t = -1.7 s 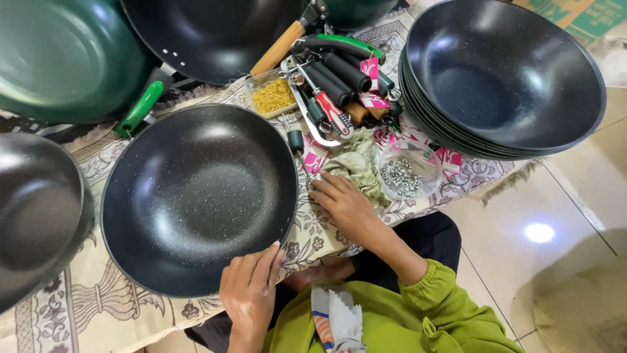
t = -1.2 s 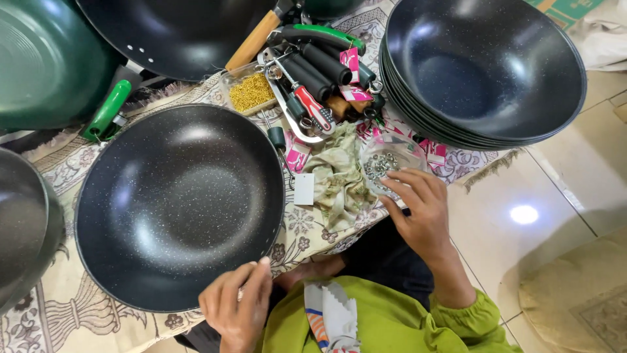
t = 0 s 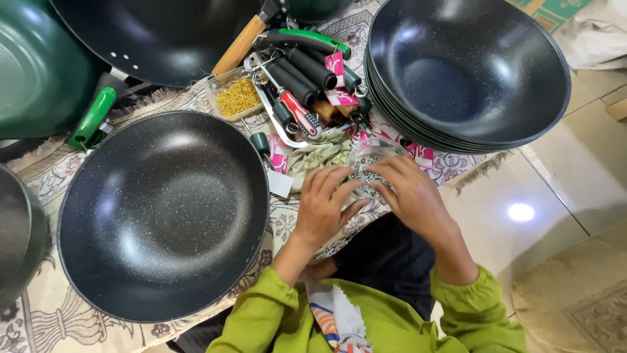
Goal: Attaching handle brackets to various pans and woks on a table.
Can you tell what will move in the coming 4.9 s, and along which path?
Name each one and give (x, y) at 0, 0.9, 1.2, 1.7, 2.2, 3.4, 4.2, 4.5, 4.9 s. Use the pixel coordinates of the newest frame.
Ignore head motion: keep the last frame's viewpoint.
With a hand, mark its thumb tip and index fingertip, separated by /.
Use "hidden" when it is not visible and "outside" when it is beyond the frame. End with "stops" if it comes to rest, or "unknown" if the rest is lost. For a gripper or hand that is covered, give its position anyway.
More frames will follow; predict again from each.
left hand: (370, 200)/(363, 180) (371, 196)/(366, 193) (370, 196)/(364, 193) (369, 196)/(364, 193) (369, 197)/(364, 193) (258, 213)/(275, 195) (254, 232)/(280, 197) stops
right hand: (368, 182)/(369, 170) (377, 175)/(373, 171) (379, 172)/(371, 164) (371, 198)/(364, 182) (369, 177)/(365, 174) (309, 205)/(297, 191) (283, 216)/(277, 212) (280, 215)/(270, 211) (279, 213)/(267, 213)

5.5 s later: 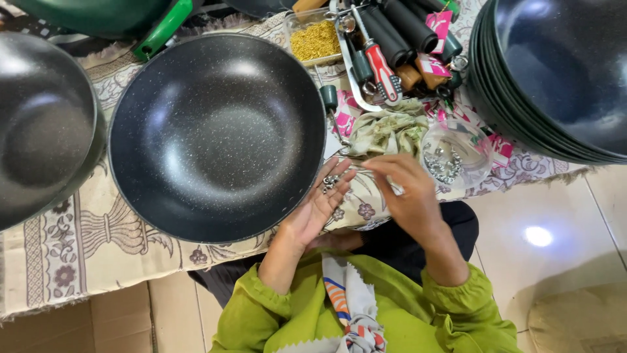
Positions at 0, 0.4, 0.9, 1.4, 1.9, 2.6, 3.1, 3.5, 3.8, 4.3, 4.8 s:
handful of silver screws: (330, 182) (325, 184) (362, 186) (376, 186) (368, 187) (346, 185) (340, 189) (342, 189) (343, 190) (344, 192) hidden
left hand: (316, 177)/(336, 158) (323, 178)/(329, 160) (357, 176)/(368, 160) (373, 171)/(389, 161) (362, 171)/(381, 160) (338, 173)/(354, 157) (329, 180)/(349, 158) (321, 174)/(351, 160) (319, 174)/(353, 161) (327, 176)/(357, 162) (351, 182)/(363, 171)
right hand: (372, 169)/(362, 165) (411, 144)/(403, 136) (451, 144)/(447, 140) (418, 155)/(420, 153) (431, 147)/(438, 143) (348, 187)/(351, 176) (356, 181)/(353, 178) (358, 183)/(352, 178) (362, 182)/(356, 175) (356, 187)/(354, 181) (429, 164)/(433, 162)

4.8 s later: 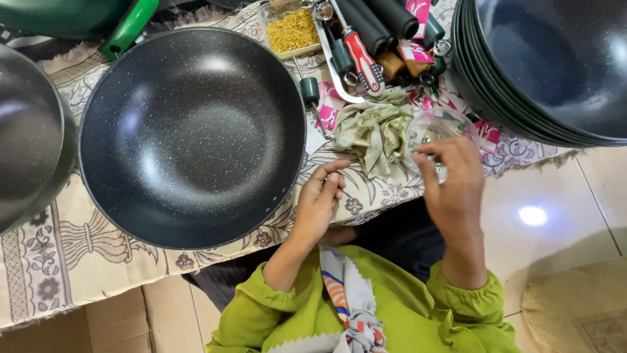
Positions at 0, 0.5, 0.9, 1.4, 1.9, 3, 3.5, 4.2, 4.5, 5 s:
left hand: (337, 175)/(349, 163) (335, 164)/(340, 161) (331, 160)/(341, 149) (341, 180)/(355, 167) (265, 238)/(260, 237) (267, 201)/(267, 196) (276, 201)/(276, 196) (343, 113)/(318, 75) (351, 93)/(335, 61) (351, 92)/(332, 58)
right hand: (415, 152)/(419, 150) (364, 175)/(357, 166) (357, 154)/(348, 126) (354, 154)/(349, 127) (327, 161)/(320, 146) (327, 137)/(322, 119) (321, 114)/(315, 94) (325, 36)/(319, 13) (318, 9)/(317, 3) (319, 12)/outside

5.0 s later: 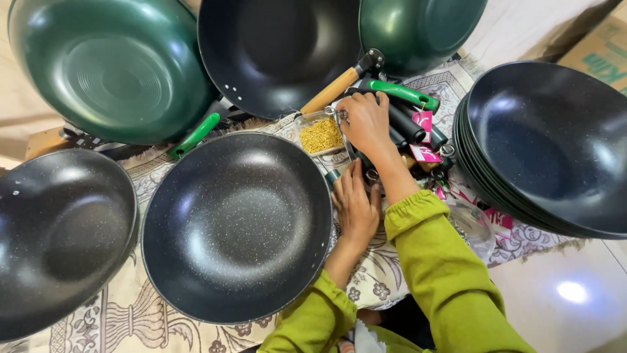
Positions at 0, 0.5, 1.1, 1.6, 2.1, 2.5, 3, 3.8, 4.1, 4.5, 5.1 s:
metal handle bracket: hidden hidden (346, 103) (387, 140) (386, 302) (371, 307) (357, 297) (362, 296) (362, 294) (366, 295) (363, 273)
left hand: (375, 187)/(358, 160) (378, 189)/(368, 164) (379, 194)/(376, 164) (392, 208)/(383, 178) (358, 316)/(356, 295) (348, 304)/(349, 298) (335, 292)/(336, 286) (346, 284)/(349, 276) (336, 287)/(353, 279) (357, 305)/(358, 286) (330, 304)/(336, 291)
right hand: (344, 122)/(341, 111) (338, 121)/(331, 111) (357, 89)/(351, 78) (404, 131)/(396, 114) (405, 300)/(391, 285) (404, 274)/(387, 263) (370, 237)/(378, 207) (385, 290)/(365, 289) (381, 293)/(371, 291) (383, 297)/(379, 297) (372, 275)/(368, 271)

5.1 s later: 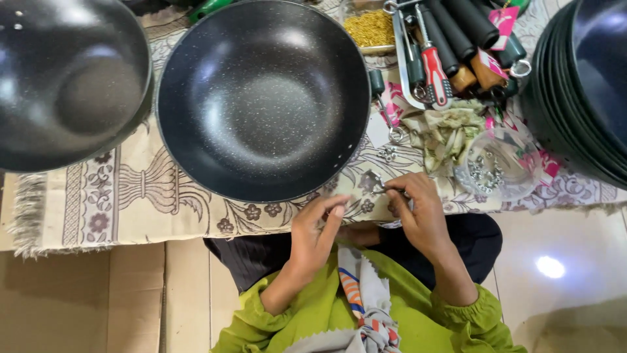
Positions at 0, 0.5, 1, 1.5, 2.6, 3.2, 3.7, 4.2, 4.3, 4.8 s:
speckled wok with green exterior: (264, 100) (264, 100) (264, 118) (273, 134) (234, 104) (135, 119) (155, 122) (229, 153) (244, 157) (262, 168)
metal handle bracket: (380, 184) (386, 161) (390, 164) (395, 167) stops
left hand: (341, 205)/(350, 194) (291, 213)/(273, 199) (295, 215)/(293, 210) (291, 212)/(299, 219) (168, 245)/(196, 195) (154, 247)/(161, 213) (163, 248)/(175, 215) (176, 243)/(193, 211) (179, 241)/(195, 210) (159, 239)/(186, 202)
right hand: (388, 190)/(385, 186) (385, 169)/(395, 172) (369, 171)/(372, 135) (378, 170)/(368, 144) (400, 153)/(351, 155) (428, 158)/(408, 190) (402, 171)/(387, 181) (394, 155)/(362, 144) (391, 154)/(369, 143) (390, 145)/(371, 140)

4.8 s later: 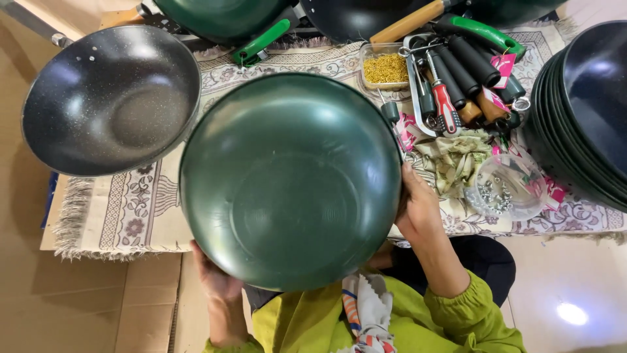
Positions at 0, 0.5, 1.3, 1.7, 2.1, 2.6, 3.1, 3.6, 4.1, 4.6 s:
speckled wok with green exterior: (291, 181) (298, 190) (281, 152) (289, 161) (280, 165) (293, 169) (298, 159) (306, 139) (313, 132) (315, 132)
left hand: (193, 242)/(218, 210) (194, 215)/(220, 196) (204, 223)/(227, 190) (245, 237)/(252, 205) (285, 237)/(268, 210) (282, 249)/(302, 236) (278, 237)/(294, 220) (306, 212)/(310, 198) (322, 204)/(329, 189) (332, 206)/(336, 190)
right hand: (407, 165)/(390, 161) (404, 164)/(389, 165) (370, 193)/(354, 178) (388, 164)/(364, 155) (373, 190)/(348, 177) (377, 188)/(369, 176) (384, 158)/(383, 143) (413, 185)/(416, 167) (414, 189)/(417, 176) (425, 194)/(420, 189)

